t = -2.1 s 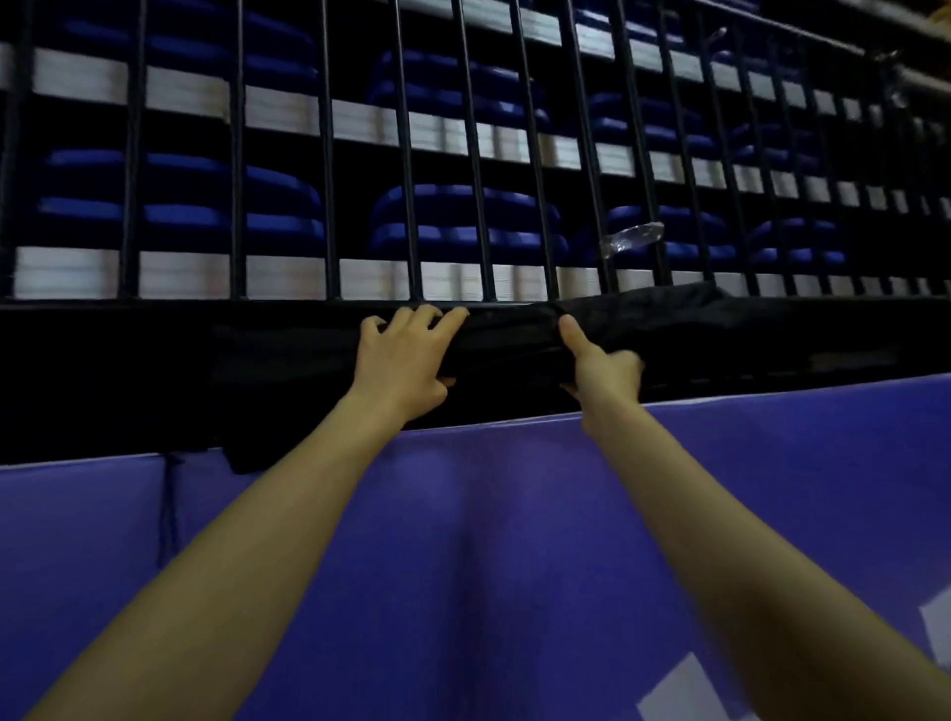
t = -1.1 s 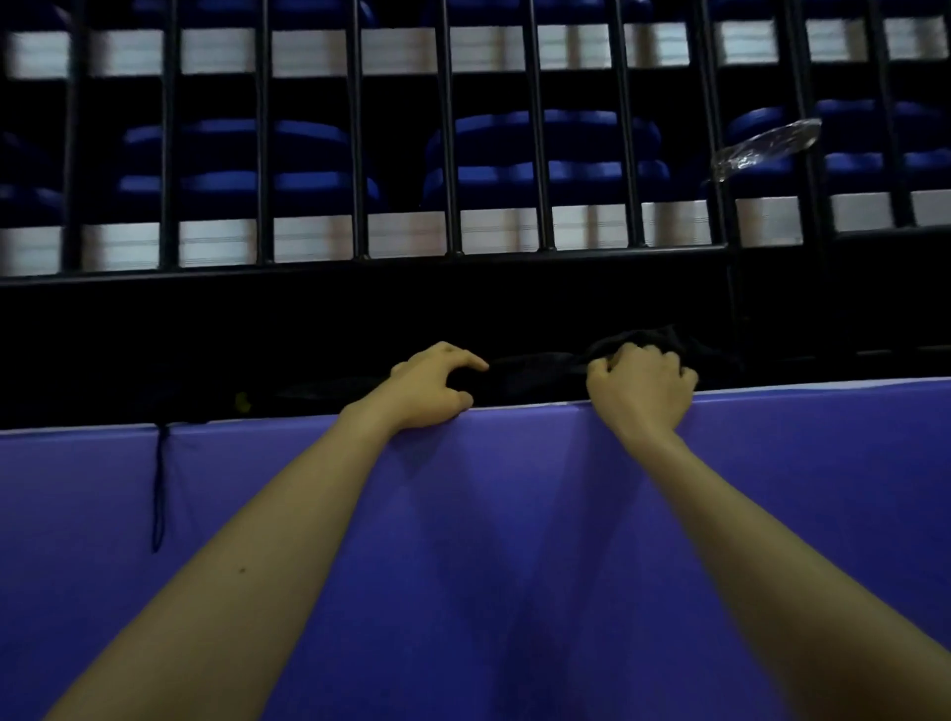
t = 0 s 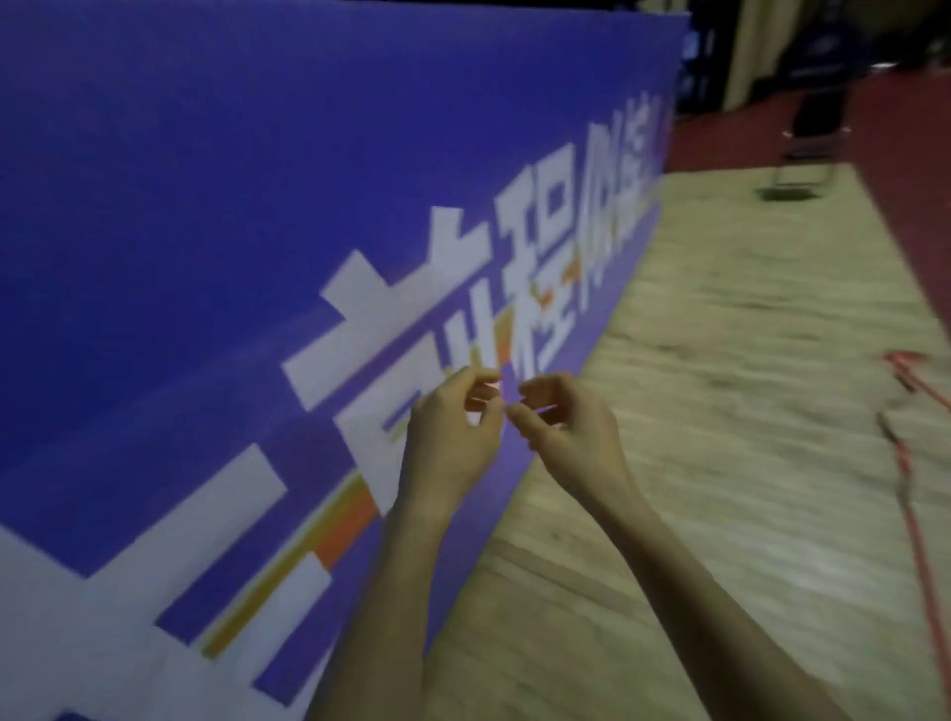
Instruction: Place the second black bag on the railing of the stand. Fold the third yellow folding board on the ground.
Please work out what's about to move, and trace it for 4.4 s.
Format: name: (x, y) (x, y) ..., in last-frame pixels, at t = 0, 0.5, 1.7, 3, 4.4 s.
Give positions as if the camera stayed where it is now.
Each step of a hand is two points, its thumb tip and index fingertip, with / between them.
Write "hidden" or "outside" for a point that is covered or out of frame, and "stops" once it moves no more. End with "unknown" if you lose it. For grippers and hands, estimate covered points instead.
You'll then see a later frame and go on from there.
left hand: (493, 399)/(500, 380) outside outside outside outside
right hand: (503, 403)/(516, 392) outside outside outside outside

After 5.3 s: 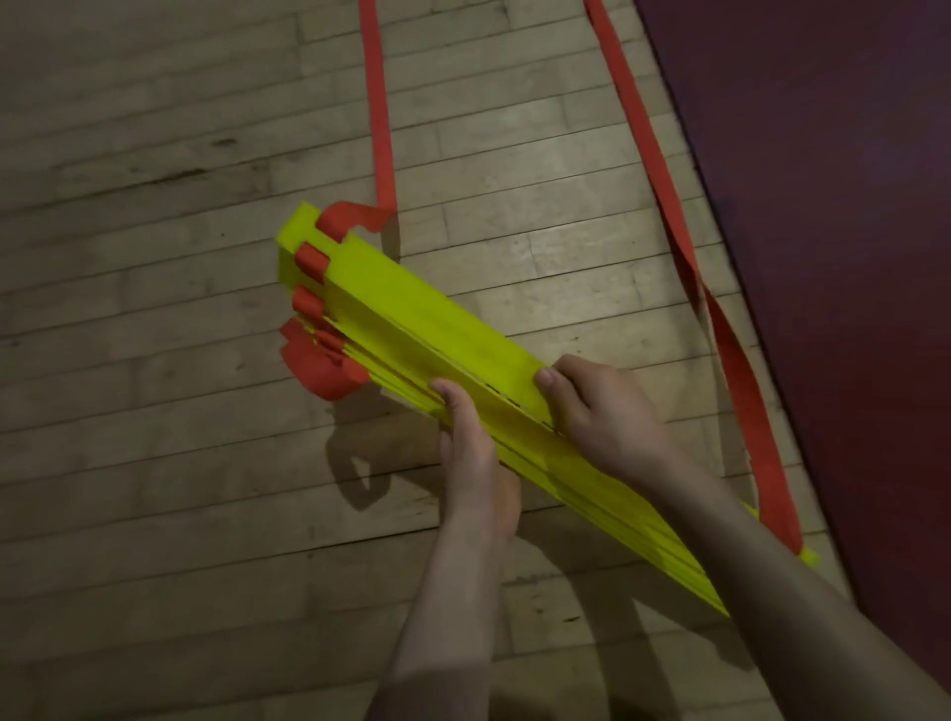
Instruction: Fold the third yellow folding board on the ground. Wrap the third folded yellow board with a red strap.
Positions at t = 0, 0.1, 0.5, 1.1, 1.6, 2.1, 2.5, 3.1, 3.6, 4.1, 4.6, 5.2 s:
yellow folding slats with red straps: (513, 416) (508, 414) (520, 423) (501, 425) (478, 413) (472, 398) (468, 349) hidden hidden hidden hidden hidden
left hand: (433, 365)/(473, 381) (440, 362)/(479, 380) (462, 382)/(486, 393) (474, 380)/(492, 372) (482, 357)/(492, 354) (475, 332)/(480, 350) (458, 255)/(468, 291) unknown
right hand: (533, 365)/(559, 402) (532, 368)/(556, 408) (515, 399)/(559, 385) (499, 408)/(523, 436) (495, 412)/(486, 424) (491, 465)/(505, 442) (490, 327)/(498, 298) unknown

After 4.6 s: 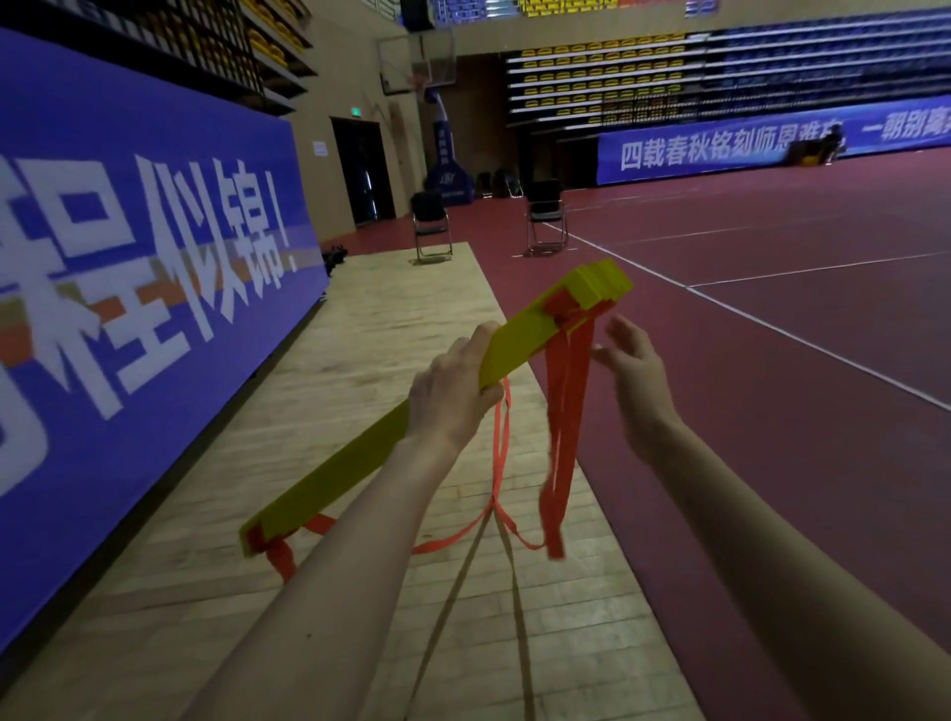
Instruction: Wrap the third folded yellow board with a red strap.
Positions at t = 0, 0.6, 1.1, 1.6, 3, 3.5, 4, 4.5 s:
yellow folding slats with red straps: (449, 398) (416, 397) (467, 401) (495, 407) (519, 392) (513, 401) (511, 409) (526, 426)
left hand: (496, 377)/(495, 320) (480, 394)/(481, 323) (531, 380)/(540, 321) (526, 428)/(525, 425) (525, 416)/(520, 394) (504, 419)/(503, 407) (530, 446)/(505, 380) (498, 441)/(491, 421)
right hand: (588, 349)/(609, 320) (550, 343)/(538, 364) (571, 305)/(597, 342) (618, 298)/(641, 332) (698, 316)/(690, 358) (675, 331)/(663, 354) (682, 361)/(686, 393) (685, 366)/(680, 409)

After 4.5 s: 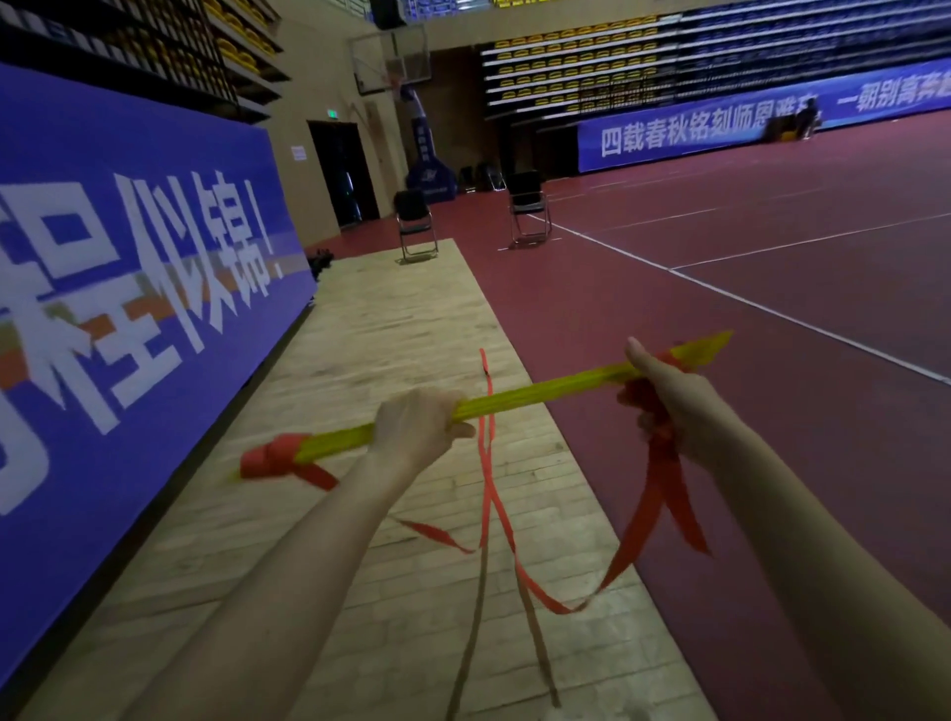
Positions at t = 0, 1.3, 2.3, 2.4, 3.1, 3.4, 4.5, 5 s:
yellow folding slats with red straps: (490, 404) (499, 411) (563, 405) (561, 405) (537, 407) (531, 412) (583, 404) (564, 410)
left hand: (468, 420)/(460, 403) (426, 432)/(439, 404) (367, 409)/(362, 416) (373, 404)/(367, 412) (390, 376)/(409, 364) (387, 380)/(388, 407) (417, 527)/(424, 499) (410, 520)/(422, 477)
right hand: (624, 341)/(624, 379) (625, 380)/(627, 402) (687, 372)/(703, 388) (686, 372)/(700, 388) (653, 374)/(667, 387) (672, 360)/(690, 379) (701, 318)/(688, 339) (648, 346)/(651, 360)

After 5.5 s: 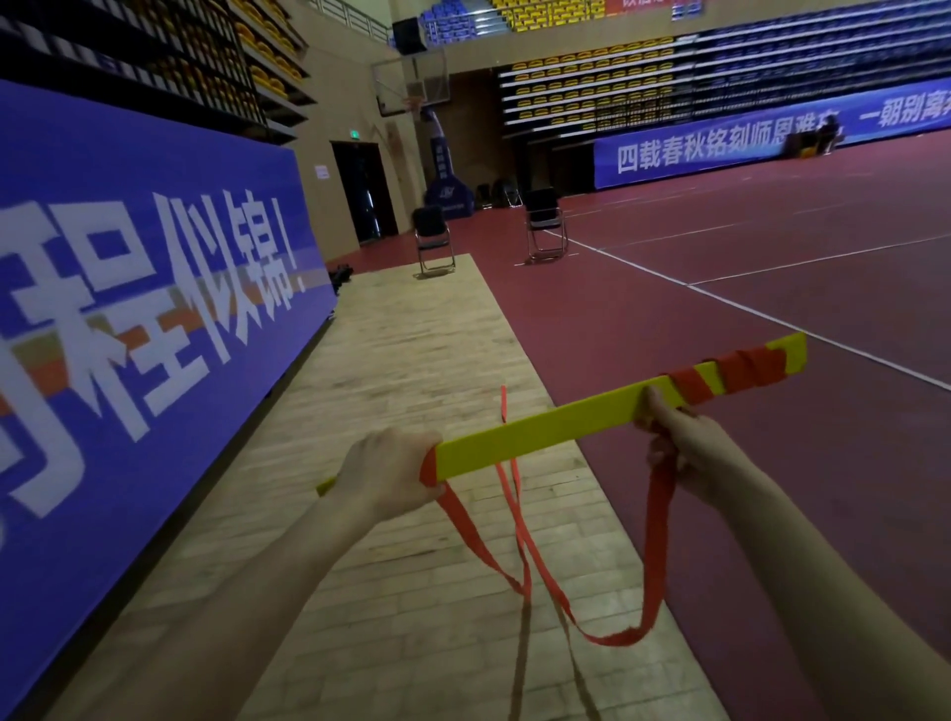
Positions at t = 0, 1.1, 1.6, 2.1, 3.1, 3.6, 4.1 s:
yellow folding slats with red straps: (568, 421) (587, 436) (580, 440) (567, 433) (575, 437) (557, 431) (558, 450)
right hand: (643, 385)/(640, 413) (669, 367)/(675, 389) (642, 377)/(642, 430) (632, 367)/(621, 408) (594, 391)/(602, 414) (594, 387)/(579, 432) (575, 408)/(567, 439)

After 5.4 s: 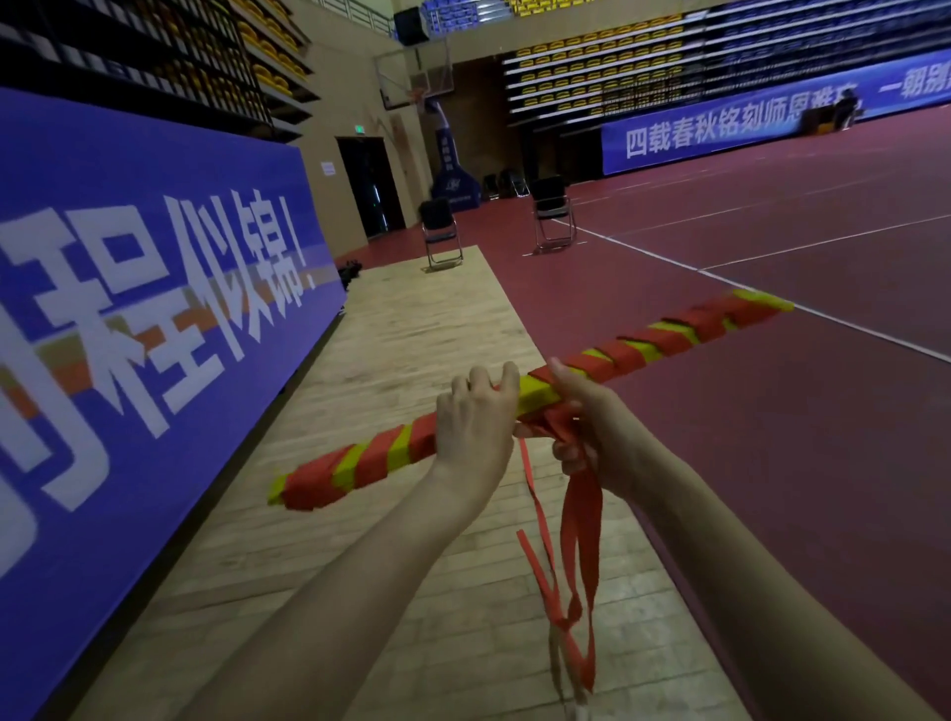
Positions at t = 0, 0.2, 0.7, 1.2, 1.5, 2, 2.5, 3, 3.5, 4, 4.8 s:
yellow folding slats with red straps: (532, 394) (550, 391) (562, 418) (607, 421) (602, 429) (612, 433) (674, 439) (630, 424) (624, 397) (654, 429) (651, 433)
left hand: (485, 412)/(504, 362) (528, 434)/(536, 358) (506, 425)/(509, 409) (538, 484)/(516, 463) (488, 456)/(504, 436) (523, 474)/(504, 446) (562, 525)/(536, 492) (519, 440)/(520, 438) (527, 475)/(491, 456) (486, 474)/(458, 445) (520, 539)/(501, 524)
right hand: (534, 373)/(521, 410) (542, 388)/(550, 411) (576, 377)/(563, 429) (587, 412)/(596, 441) (588, 400)/(583, 441) (576, 417)/(581, 464) (601, 461)/(615, 485) (570, 404)/(566, 447) (570, 421)/(566, 454) (592, 457)/(603, 491) (574, 442)/(587, 454)

